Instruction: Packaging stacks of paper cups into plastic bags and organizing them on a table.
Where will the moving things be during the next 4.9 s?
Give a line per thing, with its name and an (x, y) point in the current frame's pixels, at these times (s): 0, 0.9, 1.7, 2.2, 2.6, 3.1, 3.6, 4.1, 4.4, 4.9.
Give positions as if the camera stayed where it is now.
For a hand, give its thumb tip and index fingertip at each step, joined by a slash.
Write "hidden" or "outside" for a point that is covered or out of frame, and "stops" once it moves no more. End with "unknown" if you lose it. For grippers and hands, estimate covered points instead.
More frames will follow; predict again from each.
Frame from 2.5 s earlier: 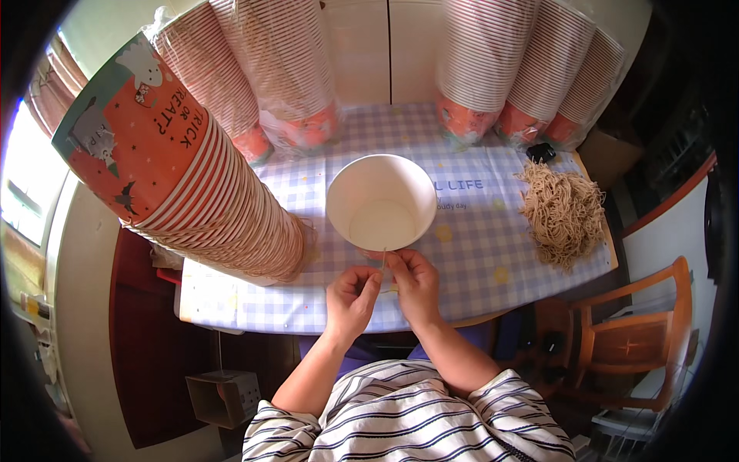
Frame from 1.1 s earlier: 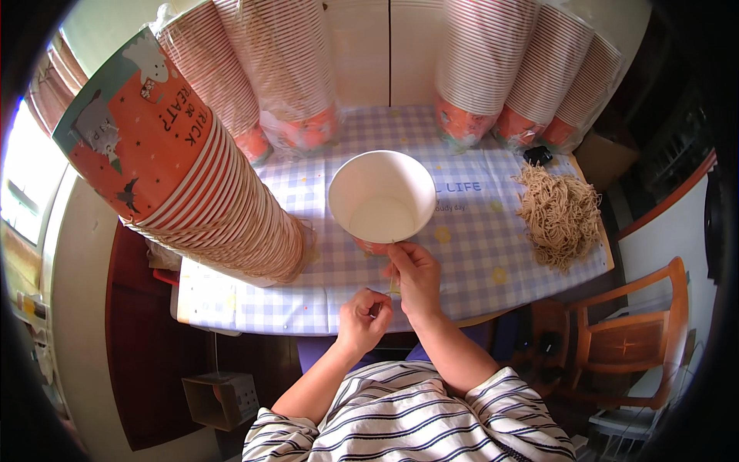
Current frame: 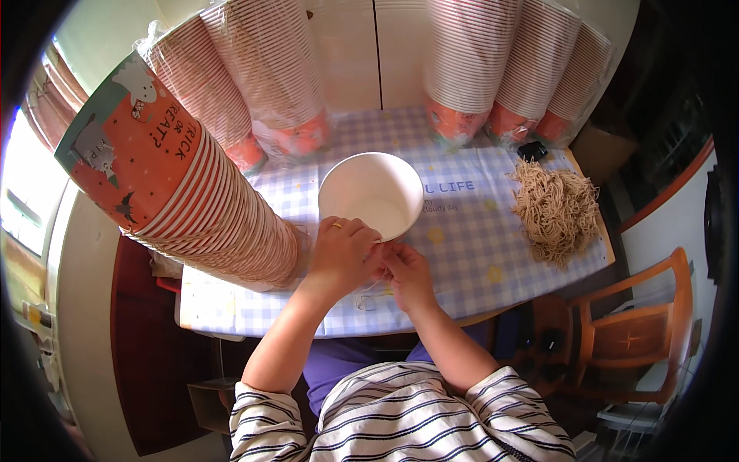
orange paper bucket with white interior: (371, 202) (368, 202) (383, 208) (390, 208) stops
piece of beige twine: (369, 295) (369, 295) (441, 275) (384, 316) (385, 305) (391, 316) (386, 317) (385, 323) (385, 323) (387, 292)
left hand: (376, 247)/(374, 242) (383, 251)/(387, 229) (337, 315)/(345, 326) (386, 308)/(391, 321) (371, 297)/(390, 312) (382, 315)/(389, 321) (381, 321)/(383, 325) (382, 328)/(378, 324) (380, 326)/(377, 324) (379, 297)/(375, 292)
right hand: (385, 248)/(378, 248) (386, 248)/(379, 249) (449, 233)/(441, 230) (379, 330)/(374, 289) (395, 306)/(393, 300) (397, 310)/(391, 297) (393, 322)/(391, 315) (394, 323)/(391, 320) (395, 326)/(391, 320) (400, 298)/(396, 291)

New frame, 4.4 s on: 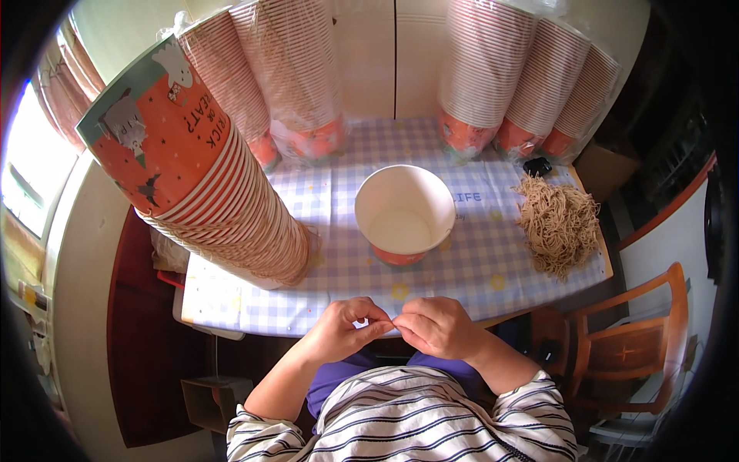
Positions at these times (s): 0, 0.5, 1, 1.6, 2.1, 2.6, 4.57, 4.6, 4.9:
orange paper bucket with white interior: (404, 214) (404, 214) (404, 215) (400, 222) (400, 222) (399, 223) (401, 250) stops
piece of beige twine: (394, 323) (398, 292) (362, 195) (365, 192) hidden hidden (355, 230) stops
left hand: (389, 326)/(386, 325) (391, 297)/(387, 292) (365, 197)/(362, 192) (365, 196)/(366, 195) (373, 193)/(361, 194) (367, 194)/(359, 200) (349, 224)/(350, 237) (348, 225)/(349, 237) (345, 236)/(349, 236)
right hand: (403, 327)/(401, 321) (410, 299)/(409, 292) (439, 194)/(439, 196) (437, 205)/(439, 206) (438, 207)/(439, 209) (436, 204)/(437, 206) (372, 229)/(372, 226) (370, 233)/(371, 230) (370, 230)/(368, 230)

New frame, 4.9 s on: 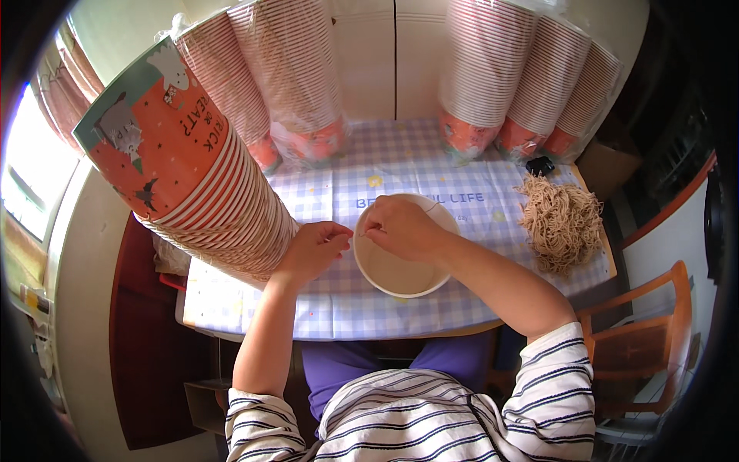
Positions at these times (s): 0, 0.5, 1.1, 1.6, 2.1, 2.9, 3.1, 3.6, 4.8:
orange paper bucket with white interior: (403, 254) (403, 255) (404, 247) (393, 239) (389, 233) (395, 229) stops
piece of beige twine: (357, 236) (356, 236) (371, 240) (386, 267) (387, 268) (401, 270) (403, 263) (376, 275) (370, 276)
left hand: (346, 238)/(351, 238) (353, 240)/(353, 236) (345, 249)/(350, 252) (351, 291)/(353, 289) (365, 301)/(369, 296) (372, 289)/(378, 291) (362, 277)/(370, 275) (370, 277)/(374, 266) (369, 284)/(367, 277)
right hand: (371, 232)/(370, 232) (367, 234)/(365, 234) (369, 262)/(375, 241) (417, 285)/(408, 260) (413, 284)/(413, 268) (426, 274)/(426, 267) (431, 261)/(430, 252) (383, 270)/(386, 267) (379, 276)/(381, 270)

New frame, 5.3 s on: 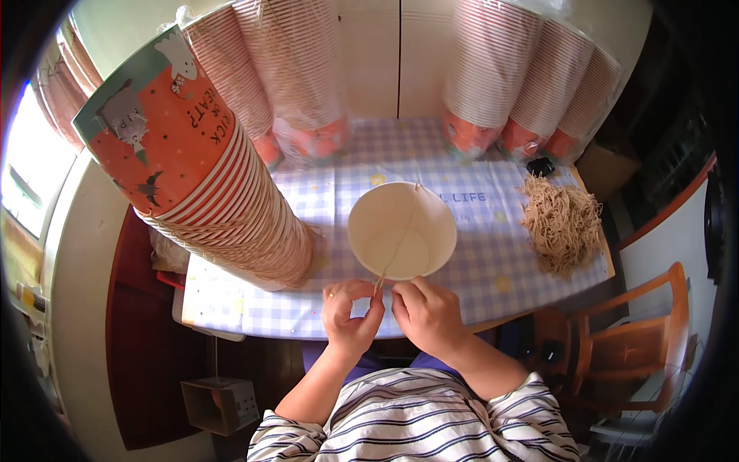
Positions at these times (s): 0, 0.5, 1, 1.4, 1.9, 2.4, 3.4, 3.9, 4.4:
orange paper bucket with white interior: (402, 231) (392, 228) (386, 227) (388, 225) (381, 226) stops
piece of beige twine: (396, 248) (390, 236) (385, 237) (386, 235) (380, 237) stops
left hand: (376, 295)/(374, 291) (374, 291)/(369, 285) (376, 293)/(369, 288) (373, 292)/(368, 288) (375, 292)/(370, 289) (373, 292)/(368, 289) (373, 294)/(368, 291) (365, 292)/(361, 286) (361, 291)/(359, 288)
right hand: (398, 297)/(400, 293) (385, 287)/(387, 279) (388, 286)/(380, 282) (388, 283)/(382, 281) (385, 289)/(383, 281) (389, 294)/(390, 279) (390, 295)/(387, 283) (382, 291)/(379, 279) (376, 288)/(372, 282)

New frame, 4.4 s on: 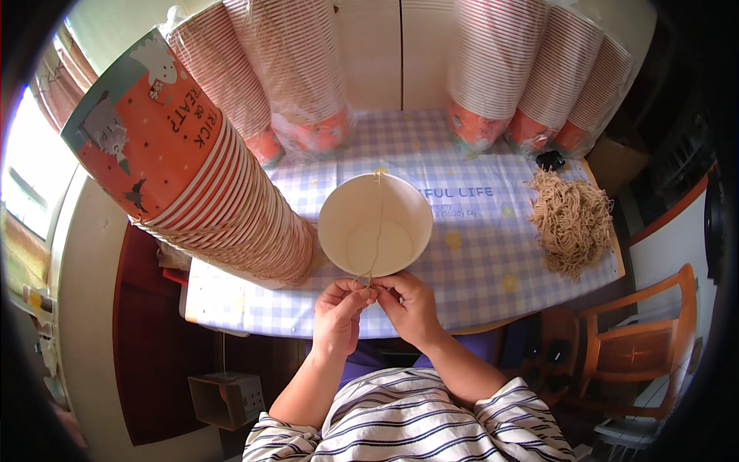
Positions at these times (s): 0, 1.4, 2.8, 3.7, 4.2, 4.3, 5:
piece of beige twine: (379, 234) (370, 237) (367, 240) (366, 240) (362, 244) (366, 244) (367, 256)
right hand: (376, 288)/(372, 282) (376, 281)/(368, 283) (380, 278)/(376, 276) (383, 277)/(384, 277) (392, 280)/(393, 278) (390, 288)/(393, 282) (377, 305)/(369, 296)

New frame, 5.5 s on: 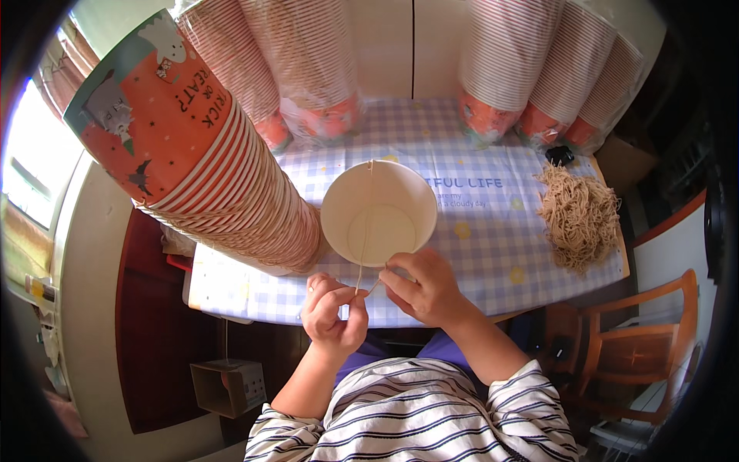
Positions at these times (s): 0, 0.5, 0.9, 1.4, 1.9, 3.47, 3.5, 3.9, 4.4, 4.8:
piece of beige twine: (365, 240) (372, 233) (368, 224) (370, 227) (365, 228) (370, 233) (372, 229) (377, 255) stops
left hand: (357, 296)/(358, 293) (359, 290)/(359, 287) (377, 284)/(374, 270) (383, 281)/(383, 272) (385, 286)/(385, 278) (345, 259)/(356, 238) (346, 259)/(357, 240) (356, 260)/(368, 246) (376, 260)/(378, 245) (378, 256)/(376, 249)
right hand: (389, 287)/(382, 277) (396, 268)/(392, 261) (400, 272)/(402, 267) (387, 270)/(387, 265) (385, 266)/(385, 267) (391, 217)/(376, 218) (391, 212)/(376, 211) (456, 223)/(450, 219) (400, 272)/(404, 256) (382, 264)/(383, 257)

